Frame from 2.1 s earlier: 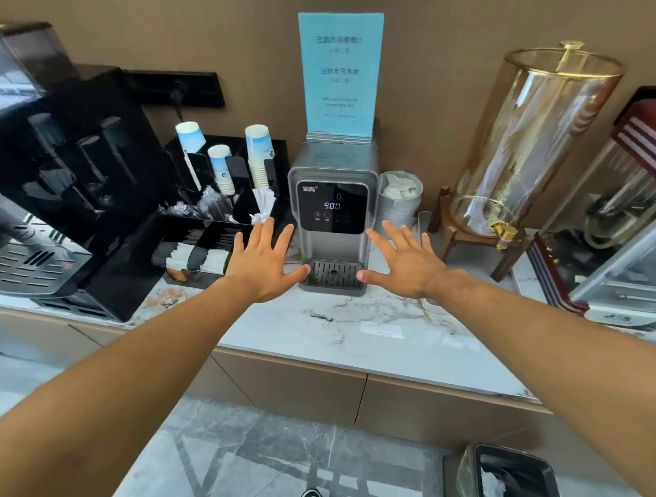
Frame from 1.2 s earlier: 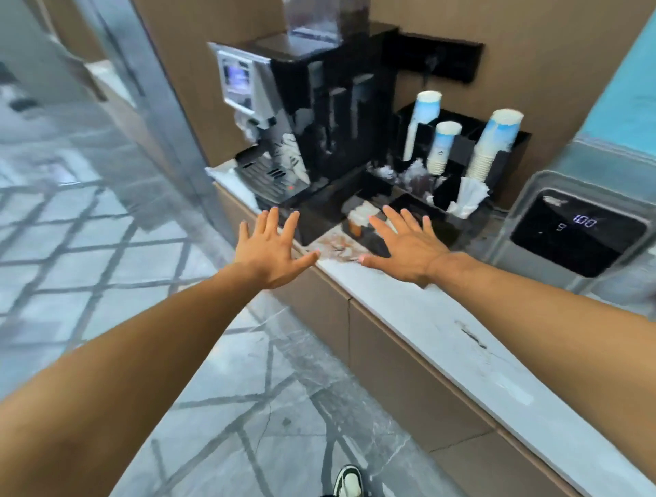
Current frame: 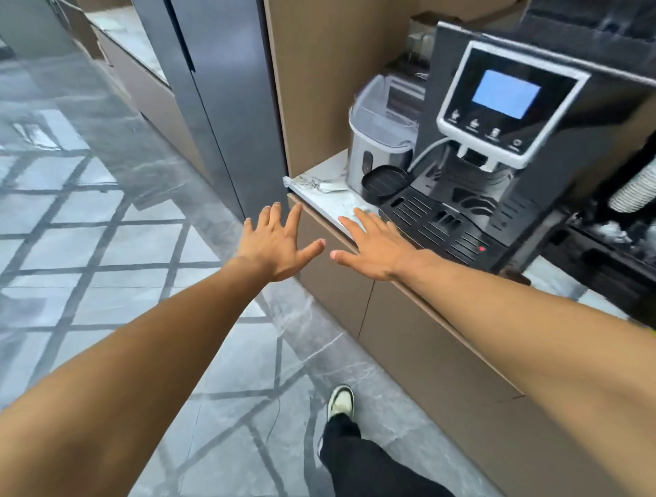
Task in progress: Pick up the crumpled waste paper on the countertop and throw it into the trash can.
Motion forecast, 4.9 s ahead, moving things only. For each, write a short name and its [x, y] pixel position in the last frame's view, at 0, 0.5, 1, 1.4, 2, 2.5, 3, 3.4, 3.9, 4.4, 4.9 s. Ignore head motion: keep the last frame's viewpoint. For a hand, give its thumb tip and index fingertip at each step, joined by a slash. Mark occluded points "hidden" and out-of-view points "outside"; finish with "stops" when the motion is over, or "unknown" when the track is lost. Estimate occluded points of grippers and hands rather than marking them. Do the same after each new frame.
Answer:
crumpled white paper scrap: [331, 187] [331, 187] [331, 187] [342, 188] hidden hidden [404, 333] [504, 486] outside outside outside
crumpled white paper wad: hidden hidden [349, 193] [346, 194] [349, 203] [359, 242] [408, 375] outside outside outside outside
left hand: [321, 235]/[296, 200] [308, 197]/[296, 176] [322, 195]/[326, 181] [326, 184]/[341, 184] [330, 195]/[342, 199] [343, 225]/[352, 229] [387, 334]/[396, 342] [484, 480]/[494, 492] outside outside outside
right hand: [332, 250]/[342, 213] [320, 204]/[334, 188] [342, 206]/[357, 200] [348, 203]/[357, 203] [351, 209]/[355, 217] [358, 246]/[359, 258] [404, 391]/[403, 403] outside outside outside outside

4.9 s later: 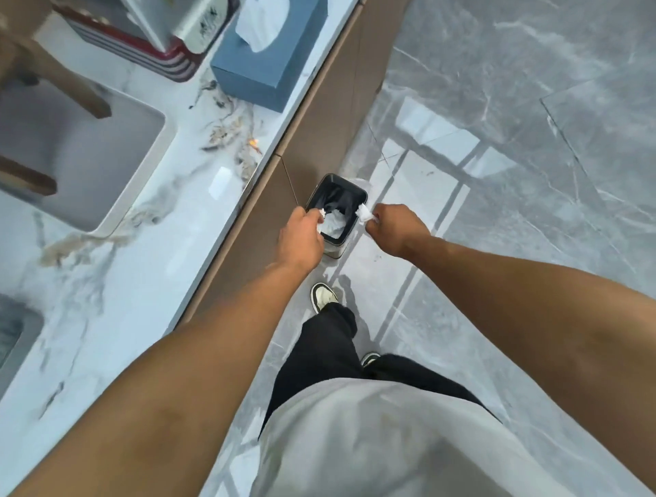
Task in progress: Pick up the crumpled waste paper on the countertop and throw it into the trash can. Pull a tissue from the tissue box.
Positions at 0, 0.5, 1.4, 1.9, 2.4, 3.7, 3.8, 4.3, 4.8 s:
crumpled white paper wad: [364, 213] [353, 195] hidden hidden hidden hidden hidden hidden hidden
white tissue sheet: [262, 20] [262, 20] [262, 20] [262, 20] [262, 20] [262, 20] [262, 20] [264, 9] outside
left hand: [316, 232]/[322, 220] [316, 218]/[319, 209] [318, 207]/[313, 201] [315, 168]/[307, 165] [257, 197]/[242, 198] [252, 25]/[229, 18] [256, 23]/[228, 13] [241, 17]/[241, 28] outside
right hand: [373, 221]/[381, 228] [354, 200]/[359, 199] [348, 188]/[350, 188] [328, 147]/[330, 144] [277, 153]/[270, 139] outside outside outside outside

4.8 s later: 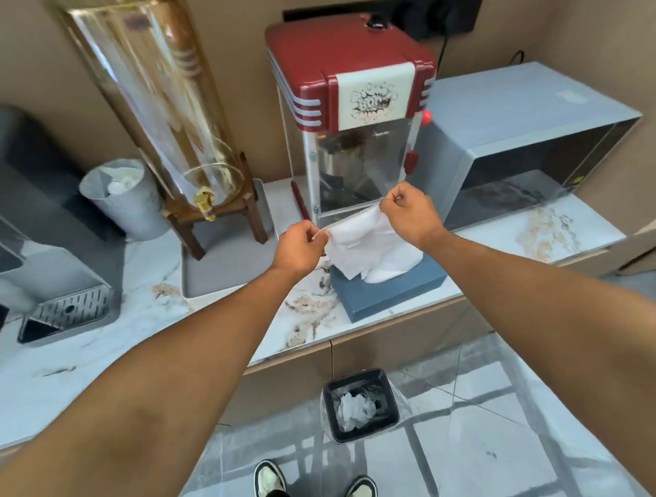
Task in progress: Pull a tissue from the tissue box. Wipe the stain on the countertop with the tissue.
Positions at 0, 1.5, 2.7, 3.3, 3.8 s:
white tissue sheet: [364, 242] [155, 424] [123, 377] [121, 369] [116, 355]
left hand: [324, 231]/[318, 244] [124, 419]/[121, 420] [100, 397]/[78, 411] [73, 410]/[85, 389] [53, 411]/[60, 406]
right hand: [384, 202]/[387, 208] [136, 408]/[157, 400] [134, 344]/[141, 330] [101, 387]/[119, 361] [109, 383]/[120, 340]

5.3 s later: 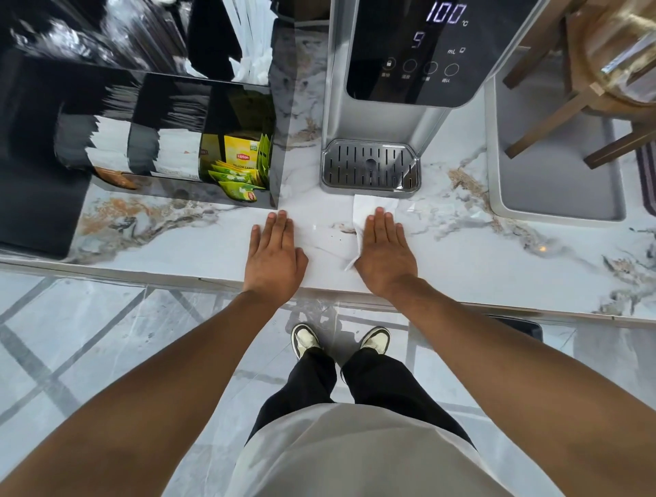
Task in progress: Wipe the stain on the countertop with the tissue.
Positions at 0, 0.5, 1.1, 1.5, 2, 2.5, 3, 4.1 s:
white tissue sheet: [369, 217] [406, 233] [376, 208] [360, 217] [337, 242] [382, 217] [361, 233] [352, 226]
left hand: [296, 247]/[284, 220] [297, 248]/[284, 220] [297, 248]/[285, 220] [296, 248]/[284, 219] [297, 249]/[285, 221] [297, 248]/[285, 220] [295, 247]/[286, 220] [354, 205]/[343, 211]
right hand: [363, 250]/[375, 213] [421, 238]/[416, 223] [373, 223]/[365, 212] [382, 223]/[362, 217] [352, 231]/[333, 232] [401, 225]/[388, 210] [386, 242]/[381, 221] [374, 223]/[358, 201]

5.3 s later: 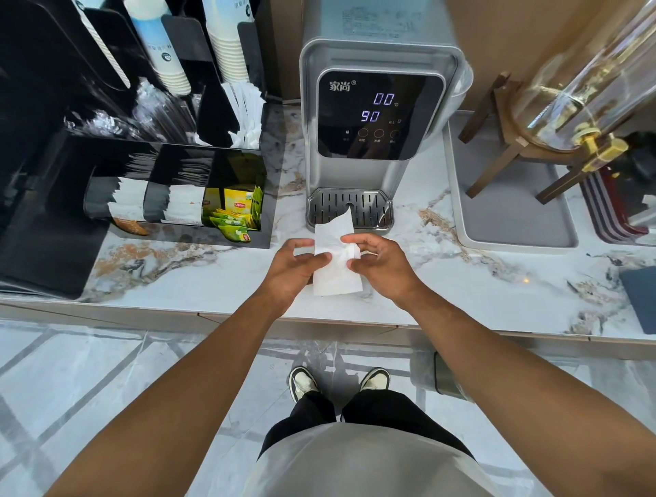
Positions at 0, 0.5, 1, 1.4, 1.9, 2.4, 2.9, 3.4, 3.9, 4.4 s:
white tissue sheet: [336, 256] [339, 260] [346, 253] [375, 242] [348, 259] [327, 277] [344, 276] [319, 286] [311, 288] [315, 283]
left hand: [329, 257]/[319, 243] [327, 262]/[327, 252] [333, 252]/[330, 252] [296, 266]/[304, 245] [274, 282]/[287, 264] stops
right hand: [349, 266]/[343, 243] [351, 271]/[347, 247] [349, 261]/[346, 251] [391, 250]/[380, 237] [358, 280]/[349, 266] [336, 300]/[328, 282] [355, 297]/[342, 279] [342, 291]/[322, 291] [333, 288]/[313, 294] [336, 282]/[317, 286]

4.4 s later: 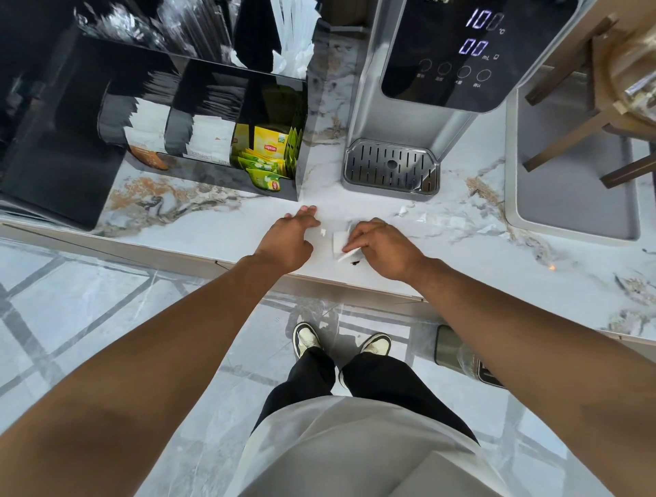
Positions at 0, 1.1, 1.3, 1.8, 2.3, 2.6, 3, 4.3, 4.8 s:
white tissue sheet: [344, 245] [349, 261] [346, 263] [381, 246] [362, 250] [356, 284] [371, 297] [299, 235] [421, 286]
left hand: [302, 242]/[317, 220] [301, 243]/[316, 220] [301, 244]/[317, 221] [303, 243]/[316, 221] [303, 244]/[316, 221] [301, 246]/[317, 223] [301, 246]/[316, 221] [279, 246]/[291, 217] [320, 276]/[318, 241]
right hand: [368, 246]/[346, 248] [353, 258]/[358, 261] [358, 259]/[361, 255] [391, 234]/[393, 238] [376, 262]/[370, 255] [376, 285]/[356, 275] [383, 290]/[369, 289] [306, 243]/[306, 242] [424, 294]/[418, 286]

